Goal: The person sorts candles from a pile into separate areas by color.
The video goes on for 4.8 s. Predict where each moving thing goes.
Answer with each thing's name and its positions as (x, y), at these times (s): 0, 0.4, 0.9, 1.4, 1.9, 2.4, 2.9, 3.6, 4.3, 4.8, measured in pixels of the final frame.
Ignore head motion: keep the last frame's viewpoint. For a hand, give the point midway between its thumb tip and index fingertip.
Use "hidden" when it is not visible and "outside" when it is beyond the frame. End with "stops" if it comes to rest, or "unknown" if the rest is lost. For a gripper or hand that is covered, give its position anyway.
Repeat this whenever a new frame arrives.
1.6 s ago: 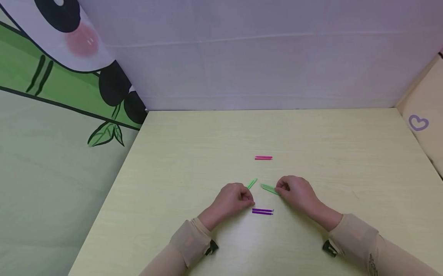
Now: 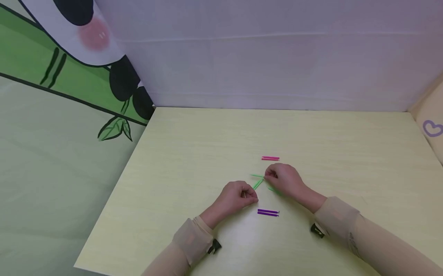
green candle: (258, 176) (252, 174) (246, 172) stops
left hand: (250, 199) (246, 201) (248, 197) (251, 191) (252, 187) (246, 191) (241, 192) (245, 189) (245, 188) (241, 191)
right hand: (260, 178) (251, 177) (248, 173) (250, 169) (251, 168) (247, 171) (247, 175) unknown

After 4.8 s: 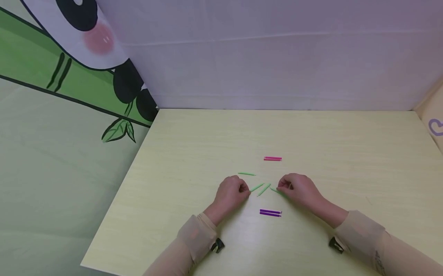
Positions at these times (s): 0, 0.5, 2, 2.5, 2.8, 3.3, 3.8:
green candle: (257, 187) (256, 186) (248, 181) (245, 179) (246, 177) (256, 160) (256, 160)
green candle: (276, 190) (276, 190) (277, 192) (275, 194) (277, 192) (289, 169) (290, 169)
left hand: (241, 192) (241, 192) (232, 182) (229, 180) (230, 177) (242, 161) (242, 159)
right hand: (272, 189) (276, 193) (279, 195) (277, 197) (279, 195) (292, 171) (292, 171)

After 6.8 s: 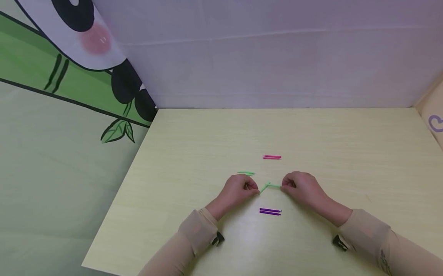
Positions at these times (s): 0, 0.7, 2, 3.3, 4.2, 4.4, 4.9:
green candle: (273, 186) (264, 182) (254, 168) (245, 170) stops
green candle: (264, 188) (262, 190) (266, 185) (266, 190) (262, 187) (259, 186) (252, 184)
left hand: (252, 191) (250, 195) (255, 192) (251, 192) (247, 187) (244, 186) (237, 184)
right hand: (276, 188) (266, 184) (255, 170) (247, 169) (255, 170) (255, 172) (256, 177)

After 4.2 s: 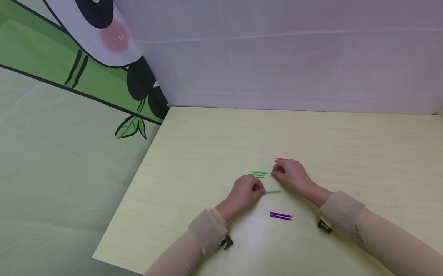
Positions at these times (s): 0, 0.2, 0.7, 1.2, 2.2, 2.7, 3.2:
green candle: (273, 192) (270, 191) (263, 188) (259, 183) stops
left hand: (258, 191) (254, 190) (247, 187) (244, 183) (243, 180) stops
right hand: (266, 174) (267, 176) (267, 181) (269, 185) (277, 192) (277, 194) unknown

